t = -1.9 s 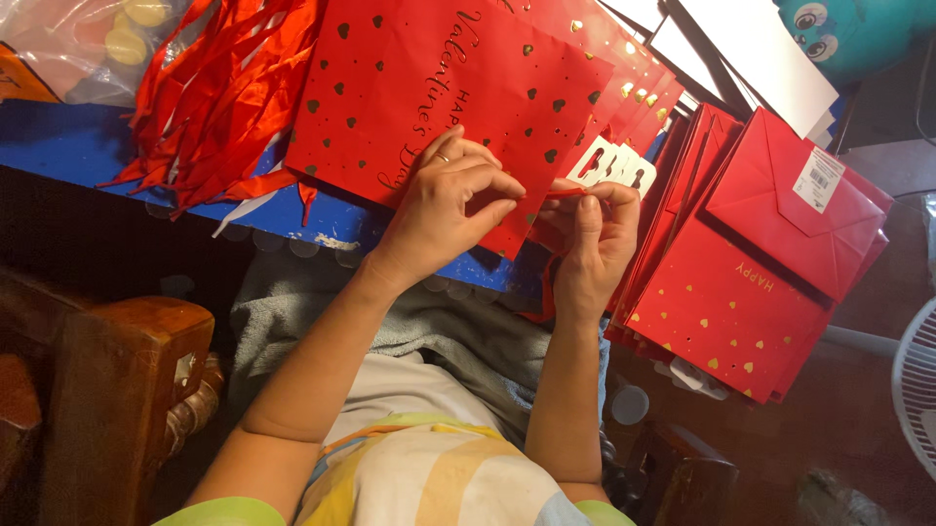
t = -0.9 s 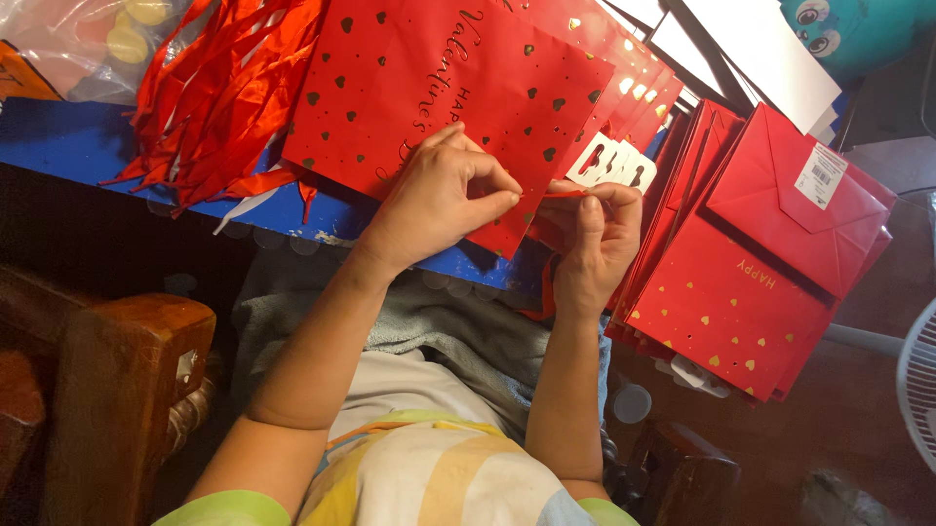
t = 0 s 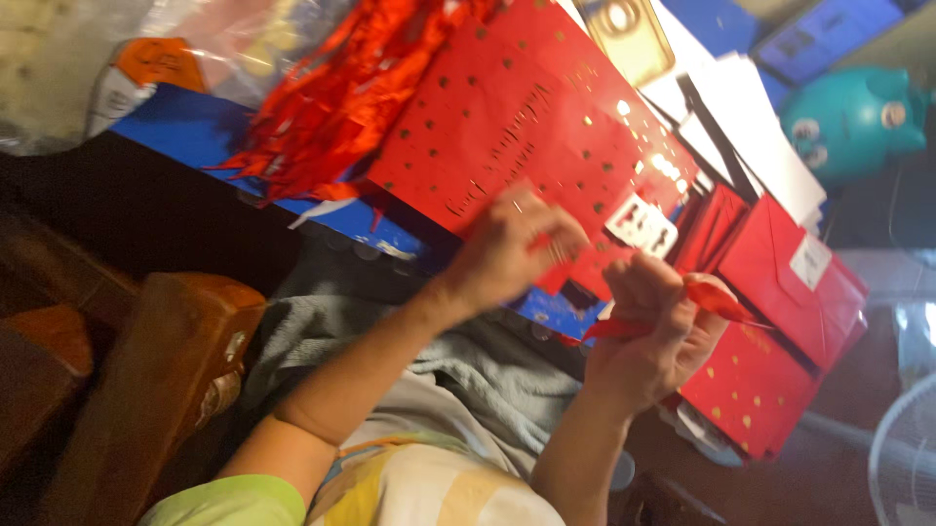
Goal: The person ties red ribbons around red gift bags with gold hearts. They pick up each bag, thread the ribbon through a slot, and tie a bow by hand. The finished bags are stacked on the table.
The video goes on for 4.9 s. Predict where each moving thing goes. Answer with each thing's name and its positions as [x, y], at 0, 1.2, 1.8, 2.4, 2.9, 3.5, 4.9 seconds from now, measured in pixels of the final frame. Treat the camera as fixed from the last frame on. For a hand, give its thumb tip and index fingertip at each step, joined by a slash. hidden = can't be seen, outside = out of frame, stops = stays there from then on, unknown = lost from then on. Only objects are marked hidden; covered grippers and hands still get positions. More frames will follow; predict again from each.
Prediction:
red gift bag with gold hearts: [512, 139] [513, 140] [499, 120] [506, 117] [566, 145] [580, 145] [555, 148]
red ribbon: [699, 297] [475, 67] [475, 67] hidden hidden hidden hidden
red ribbon: hidden hidden hidden hidden [510, 209] [534, 226] [533, 250]
left hand: [576, 249]/[566, 244] [582, 267]/[571, 171] [538, 257]/[528, 165] [458, 170]/[475, 169] [547, 294]/[556, 270] [529, 237]/[541, 202] [553, 245]/[543, 238]
right hand: [690, 298]/[695, 276] [614, 230]/[611, 211] [573, 243]/[582, 216] [549, 251]/[564, 223] [594, 250]/[652, 219] [589, 248]/[622, 221] [545, 251]/[558, 243]

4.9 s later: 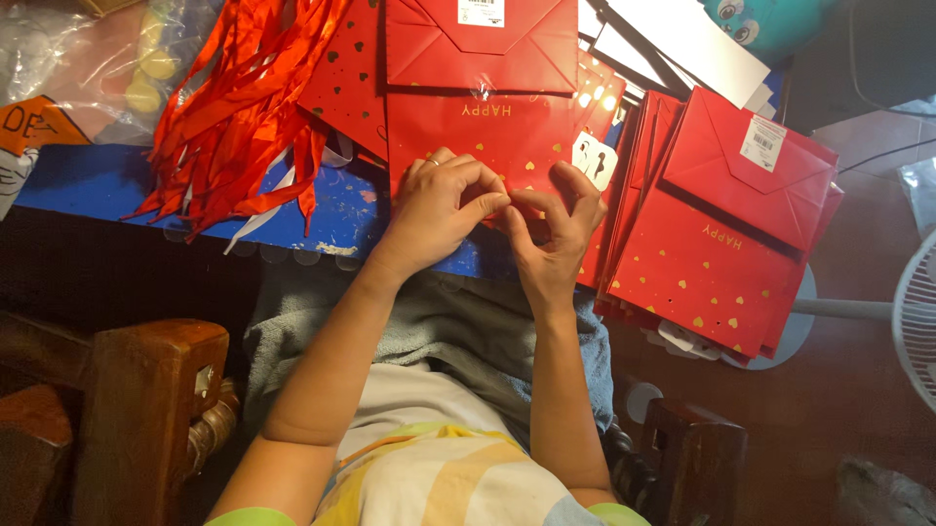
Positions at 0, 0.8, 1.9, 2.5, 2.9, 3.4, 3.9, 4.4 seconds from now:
red ribbon: [490, 212] [490, 209] [484, 201] [494, 213] [485, 204] [478, 191] hidden hidden
left hand: [506, 202]/[496, 197] [510, 237]/[503, 192] [508, 208]/[493, 203] [519, 226]/[505, 201] [512, 214]/[497, 203] [501, 200]/[493, 196] [522, 229]/[529, 208] [509, 214]/[494, 201]
right hand: [503, 209]/[512, 198] [530, 216]/[537, 191] [535, 218]/[539, 200] [532, 221]/[544, 196] [526, 221]/[535, 202] [526, 220]/[534, 202] [533, 226]/[542, 196] [548, 240]/[589, 204]

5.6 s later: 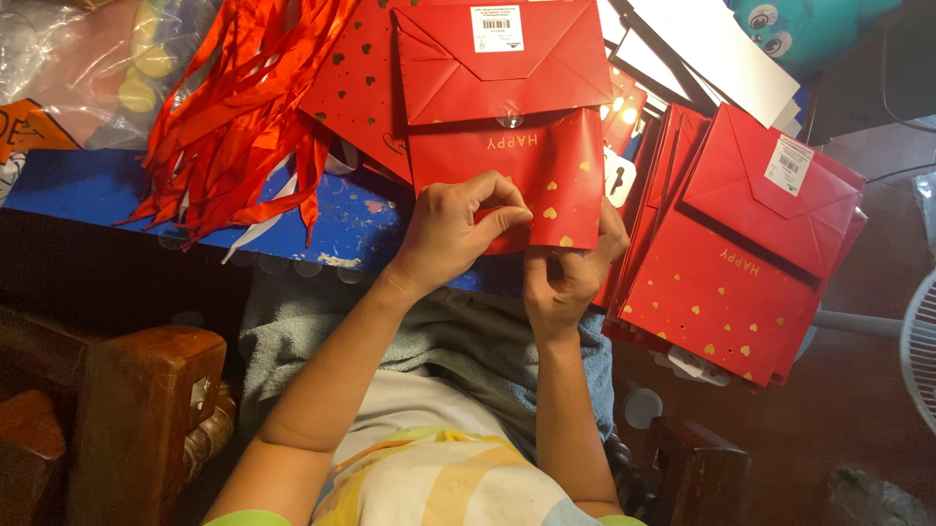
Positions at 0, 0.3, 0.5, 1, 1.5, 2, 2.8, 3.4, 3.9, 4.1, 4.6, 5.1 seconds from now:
red gift bag with gold hearts: [505, 129] [505, 128] [505, 123] [475, 145] [451, 110] [448, 110] [447, 120] [446, 115] stops
red ribbon: [505, 213] [507, 212] [530, 213] [430, 264] [394, 215] [406, 196] [432, 197] [425, 197] [427, 195] [451, 189] [458, 185] [476, 141]
left hand: [528, 213]/[514, 205] [527, 209]/[512, 203] [518, 205]/[506, 204] [281, 226]/[255, 204] [509, 263]/[503, 224] [500, 213]/[492, 193] [495, 214]/[489, 212] [501, 216]/[499, 199] [504, 221]/[499, 200] [506, 219]/[503, 200] [509, 226]/[505, 194] [511, 227]/[490, 155]
right hand: [531, 243]/[541, 221] [521, 238]/[540, 227] [548, 233]/[546, 229] [632, 220]/[608, 225] [558, 204]/[557, 185] [550, 204]/[549, 188] [507, 207]/[514, 201] [524, 204]/[526, 197] [518, 214]/[525, 216] [535, 220]/[540, 218] [519, 215]/[527, 211] [529, 210]/[538, 202]

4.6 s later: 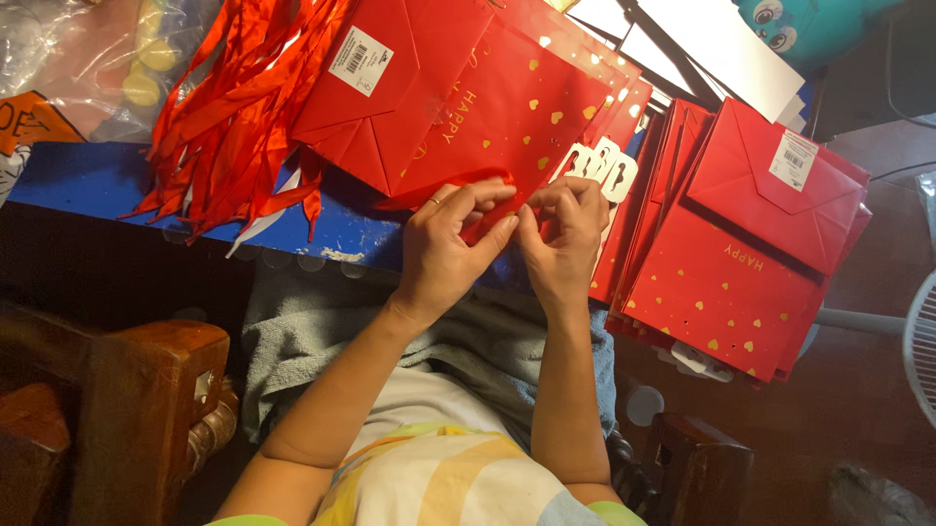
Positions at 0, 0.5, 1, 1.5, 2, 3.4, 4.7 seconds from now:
red ribbon: [461, 181] [479, 137] [475, 155] [478, 165] [489, 185] [503, 188] [505, 190]
left hand: [512, 222]/[508, 190] [514, 222]/[494, 150] [512, 221]/[492, 163] [514, 221]/[498, 189] [515, 221]/[498, 182] [517, 224]/[488, 156] [518, 224]/[491, 160]
right hand: [521, 211]/[530, 207] [532, 206]/[541, 198] [536, 219]/[544, 219] [524, 211]/[533, 209] [527, 210]/[536, 200] [530, 209]/[537, 202] [525, 211]/[532, 207]

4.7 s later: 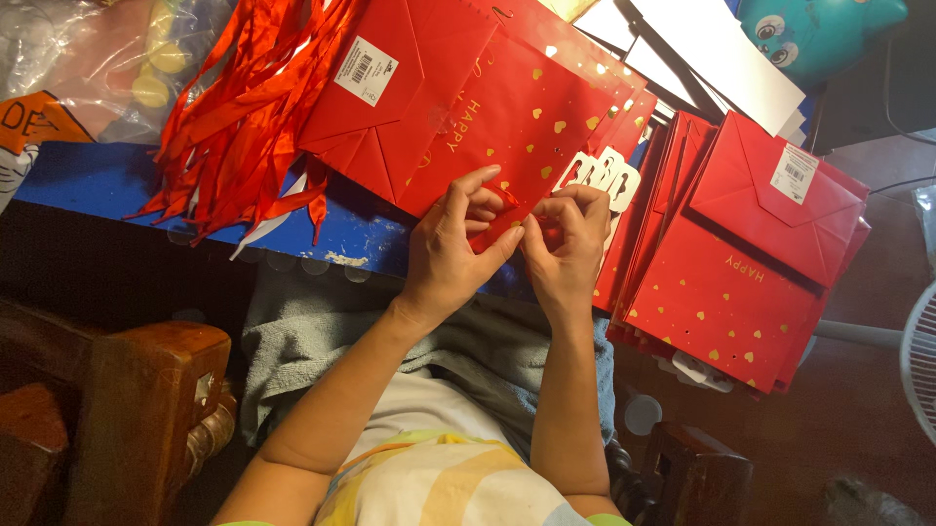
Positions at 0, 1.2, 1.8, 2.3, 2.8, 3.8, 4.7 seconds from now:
red gift bag with gold hearts: [458, 117] [459, 122] [465, 122] [466, 118] [464, 116] [462, 118] [451, 139]
red ribbon: [507, 197] [530, 254] [532, 261] [530, 265] [545, 285] [633, 262] outside
left hand: [520, 231]/[495, 167] [516, 203]/[511, 197] [520, 208]/[513, 199] [531, 237]/[528, 163] [512, 214]/[511, 166] [582, 306]/[606, 225] [266, 125]/[212, 75]
right hand: [527, 218]/[535, 215] [544, 219]/[549, 221] [546, 216]/[554, 226] [548, 213]/[557, 220] [590, 222]/[598, 220] [801, 297]/[854, 278] outside

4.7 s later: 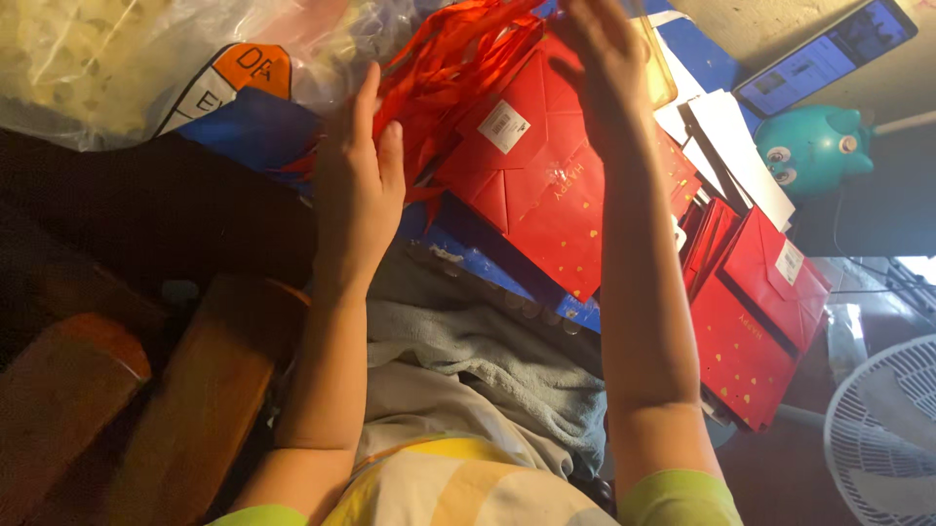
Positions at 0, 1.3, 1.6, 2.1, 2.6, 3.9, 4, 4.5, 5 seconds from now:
red gift bag with gold hearts: [553, 175] [550, 189] [532, 203] [518, 199] [518, 199] [558, 125] [583, 125] [626, 127] [618, 103]
left hand: [398, 124]/[372, 72] [521, 213]/[528, 167] [508, 208]/[518, 161] [500, 204]/[507, 159] [496, 199]/[503, 155] [575, 202]/[571, 194] [606, 195]/[605, 185] [705, 8]/[705, 3] outside
right hand: [574, 2]/outside [591, 217]/[590, 227] [612, 366]/[603, 375] [568, 353]/[563, 356] [551, 341]/[545, 344] [545, 230]/[547, 226] [548, 217]/[548, 213] [550, 161]/[547, 137] [553, 122]/[547, 93]

